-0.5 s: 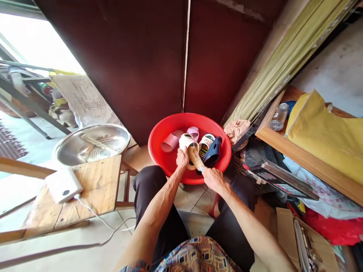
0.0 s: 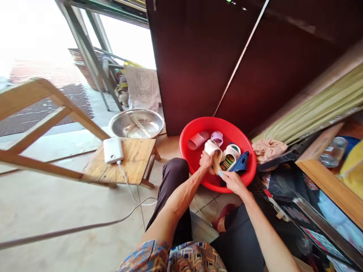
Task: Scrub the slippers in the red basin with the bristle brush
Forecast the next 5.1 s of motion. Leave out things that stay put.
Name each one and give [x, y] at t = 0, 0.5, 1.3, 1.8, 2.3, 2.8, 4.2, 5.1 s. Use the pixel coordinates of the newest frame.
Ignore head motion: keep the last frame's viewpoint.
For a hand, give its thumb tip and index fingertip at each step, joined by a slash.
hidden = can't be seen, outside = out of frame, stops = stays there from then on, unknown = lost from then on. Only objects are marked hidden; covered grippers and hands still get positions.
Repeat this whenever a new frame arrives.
cream slipper with striped insole: [213, 155] [212, 150] [209, 148] [215, 148] [209, 148] [209, 156] [203, 150] hidden
bristle brush with blue handle: [217, 166] [216, 165] [214, 168] [217, 166] [218, 167] [229, 170] [219, 144] [210, 157]
left hand: [214, 152]/[207, 155] [214, 152]/[205, 151] [212, 152]/[205, 151] [215, 153]/[208, 148] [212, 152]/[204, 149] [210, 160]/[205, 156] [201, 152]/[200, 152] unknown
right hand: [220, 174]/[218, 177] [216, 170]/[216, 168] [219, 172]/[216, 171] [217, 169]/[215, 167] [226, 179]/[222, 174] [233, 183]/[230, 178] [223, 152]/[219, 151] [212, 170]/[209, 166]

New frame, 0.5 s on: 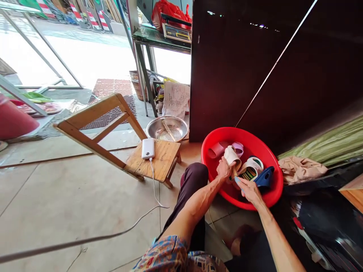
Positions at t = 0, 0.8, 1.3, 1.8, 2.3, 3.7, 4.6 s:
cream slipper with striped insole: [232, 159] [229, 157] [235, 158] [229, 157] [229, 166] [222, 159] hidden
bristle brush with blue handle: [235, 175] [234, 178] [237, 177] [238, 178] [250, 184] [240, 155] [230, 167]
left hand: [234, 162]/[225, 160] [232, 162]/[225, 159] [235, 163]/[228, 157] [232, 161]/[224, 157] [229, 170]/[224, 165] [221, 160]/[220, 160] unknown
right hand: [236, 180]/[235, 179] [238, 184]/[235, 183] [237, 179]/[234, 178] [246, 193]/[241, 186] [254, 199]/[251, 193] [244, 163]/[239, 162] [231, 181]/[228, 176]

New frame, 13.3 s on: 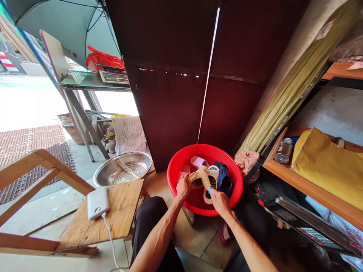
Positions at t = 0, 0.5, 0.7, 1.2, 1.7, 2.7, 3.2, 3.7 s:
cream slipper with striped insole: [197, 178] [198, 177] [200, 178] [196, 178] [192, 180] [197, 172] [199, 175] [201, 172]
bristle brush with blue handle: [206, 181] [205, 180] [208, 178] [203, 175] [195, 178] [204, 169] [207, 166] [216, 168]
left hand: [193, 184]/[191, 177] [196, 183]/[194, 175] [198, 185]/[195, 177] [194, 185]/[191, 177] [190, 182]/[186, 178] [191, 178]/[188, 178] [194, 179]/[191, 179] [197, 174]/[198, 176]
right hand: [213, 195]/[209, 191] [213, 194]/[209, 192] [212, 186]/[208, 187] [210, 184]/[207, 183] [204, 189]/[201, 186] [211, 178]/[208, 177] [213, 176]/[211, 173] [221, 180]/[219, 178]

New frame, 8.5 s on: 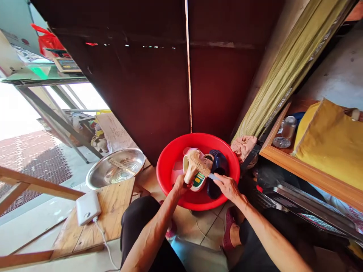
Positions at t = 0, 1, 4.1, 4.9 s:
bristle brush with blue handle: [203, 168] [213, 155] [203, 170] [194, 175]
right hand: [216, 178]/[214, 172] [221, 167]/[219, 164] [218, 182]/[215, 177] [210, 184]/[207, 179]

